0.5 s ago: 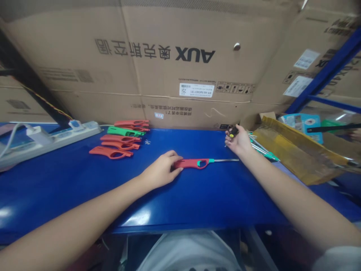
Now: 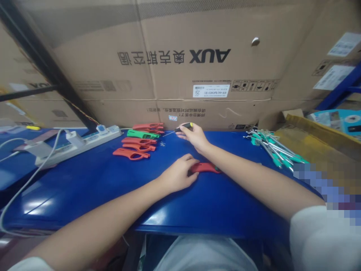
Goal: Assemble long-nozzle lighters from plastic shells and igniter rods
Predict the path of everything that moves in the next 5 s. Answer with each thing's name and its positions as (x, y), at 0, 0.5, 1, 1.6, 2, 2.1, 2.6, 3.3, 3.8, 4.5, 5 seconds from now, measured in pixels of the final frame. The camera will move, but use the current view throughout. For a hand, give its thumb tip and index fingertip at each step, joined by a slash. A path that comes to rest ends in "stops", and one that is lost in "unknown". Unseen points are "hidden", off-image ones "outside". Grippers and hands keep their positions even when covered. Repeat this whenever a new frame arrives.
red long-nozzle lighter: (204, 167) (205, 167) (212, 172) (216, 171) stops
black and yellow screwdriver: (185, 127) (185, 129) (222, 142) (225, 144) (229, 142) (230, 141) (235, 142) (241, 141) (242, 141) (237, 147) (235, 145)
small screw: hidden hidden (197, 154) (199, 155) (200, 156) (200, 156) (203, 168) (204, 166) (205, 166) (207, 170) (211, 170)
left hand: (197, 172)/(202, 166) (198, 173)/(202, 165) (208, 181)/(209, 168) (201, 157)/(201, 153) (200, 160)/(202, 156) (200, 161)/(202, 156) (205, 172)/(208, 156) (207, 168)/(206, 154) (208, 170)/(206, 157) (208, 174)/(208, 164) (211, 186)/(212, 167)
right hand: (179, 127)/(181, 125) (182, 126)/(183, 126) (222, 136)/(223, 136) (228, 137)/(228, 139) (233, 135)/(232, 138) (234, 135)/(232, 137) (233, 139)/(233, 141) (238, 136)/(239, 140) (240, 137)/(239, 140) (232, 148)/(229, 146) (229, 151)/(234, 134)

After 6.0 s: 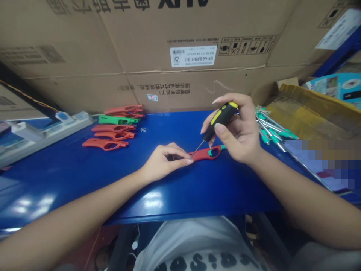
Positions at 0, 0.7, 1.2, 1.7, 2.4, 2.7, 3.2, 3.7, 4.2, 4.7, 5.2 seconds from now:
black and yellow screwdriver: (219, 122) (202, 116) (192, 119) (194, 124) (191, 129) (191, 131) (198, 134) (191, 131) (198, 134) (193, 129) (198, 136)
small screw: (191, 157) (188, 157) (183, 156) (182, 156) hidden hidden hidden hidden hidden hidden hidden
left hand: (192, 162)/(192, 160) (193, 162)/(192, 160) (195, 171)/(195, 148) (188, 167)/(193, 154) (189, 167)/(192, 156) (193, 172)/(195, 160) (192, 172)/(197, 160) (191, 172)/(192, 165) (191, 171)/(192, 166) (192, 173)/(194, 163) (192, 172)/(196, 160)
right hand: (213, 131)/(219, 105) (189, 127)/(187, 94) (190, 124)/(182, 100) (194, 129)/(187, 107) (192, 137)/(182, 113) (187, 146)/(180, 120) (190, 138)/(183, 118) (195, 134)/(180, 118) (191, 136)/(182, 119) (195, 129)/(180, 115) (188, 141)/(182, 123)

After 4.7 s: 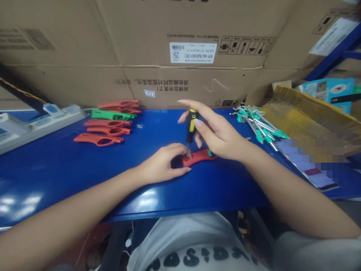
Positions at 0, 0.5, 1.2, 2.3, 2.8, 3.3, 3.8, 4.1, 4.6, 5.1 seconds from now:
black and yellow screwdriver: (192, 126) (196, 132) (200, 135) (192, 136) (190, 131) (196, 139) (189, 132) (191, 134) (188, 134) (195, 135)
right hand: (194, 125)/(179, 111) (187, 137)/(181, 119) (191, 136)/(184, 125) (194, 135)/(178, 120) (194, 128)/(179, 116) (186, 143)/(179, 127) (191, 134)/(176, 122) (192, 132)/(178, 122) (187, 134)/(174, 122) (187, 137)/(180, 127)

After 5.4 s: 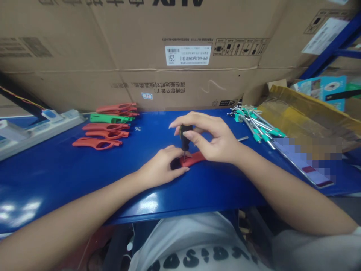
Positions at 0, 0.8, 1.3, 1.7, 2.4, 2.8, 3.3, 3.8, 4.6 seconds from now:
red long-nozzle lighter: (195, 158) (193, 160) (188, 161) (189, 158) (174, 122) (177, 112) (175, 110) stops
black and yellow screwdriver: (185, 137) (189, 138) (191, 136) (191, 123) (234, 123) (234, 127) (241, 127) (240, 125) (243, 127)
red plastic shell half: (117, 108) (117, 108) (117, 108) (117, 108) (117, 108) (117, 108) (117, 108) (121, 100) (123, 85)
left hand: (188, 169)/(190, 159) (188, 167)/(187, 161) (189, 166)/(187, 161) (181, 166)/(183, 159) (163, 124)/(166, 123) (168, 116)/(169, 114) (165, 115)/(167, 107) (129, 111)/(121, 107) (127, 104)/(129, 106)
right hand: (186, 135)/(171, 128) (184, 147)/(174, 128) (177, 141)/(174, 129) (185, 128)/(179, 110) (229, 125)/(225, 124) (233, 133)/(228, 130) (238, 133)/(238, 131) (236, 130)/(240, 131) (237, 125)/(239, 125)

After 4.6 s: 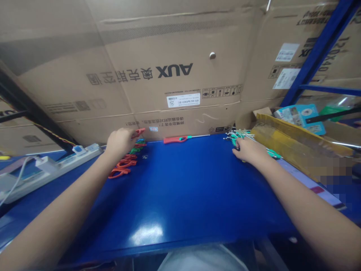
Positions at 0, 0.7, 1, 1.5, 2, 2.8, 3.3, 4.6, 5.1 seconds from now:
red plastic shell half: (137, 132) (192, 172) (192, 171) (191, 167) (188, 168) (187, 172) stops
red plastic shell half: (137, 135) (192, 176) (191, 175) (191, 173) (190, 185) (184, 186) stops
igniter rod with wires: hidden hidden hidden hidden hidden hidden hidden (247, 140) (244, 133)
left hand: (138, 138)/(139, 138) (190, 184)/(192, 164) (185, 178)/(186, 168) (182, 175)/(181, 166) (184, 179)/(187, 174) (178, 181)/(181, 180) (176, 181)/(181, 180) (181, 190)/(183, 183) (179, 191)/(181, 183)
right hand: (234, 149)/(237, 148) (205, 180)/(207, 178) (205, 180)/(211, 174) (205, 160)/(212, 166) (202, 175)/(199, 170) (200, 179)/(199, 178) (206, 157)/(206, 158) (245, 142)/(243, 142) (239, 134)/(239, 128)

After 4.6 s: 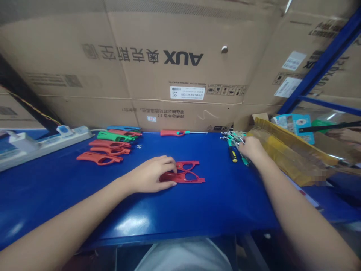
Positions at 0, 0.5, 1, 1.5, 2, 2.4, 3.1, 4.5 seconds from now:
igniter rod with wires: (243, 142) (241, 134) (205, 152) (196, 164) (193, 169) (192, 169) (192, 171) (189, 171)
left hand: (175, 184)/(177, 176) (173, 184)/(176, 176) (174, 185)/(172, 174) (185, 173)/(186, 162) (183, 166)/(185, 166) (182, 166)/(186, 165) (183, 174)/(188, 171) (188, 184)/(188, 171)
right hand: (241, 143)/(238, 144) (237, 134)/(236, 129) (203, 156)/(198, 150) (197, 168)/(192, 165) (195, 174)/(191, 170) (195, 172)/(190, 169) (194, 174)/(189, 171) (200, 172)/(188, 170)

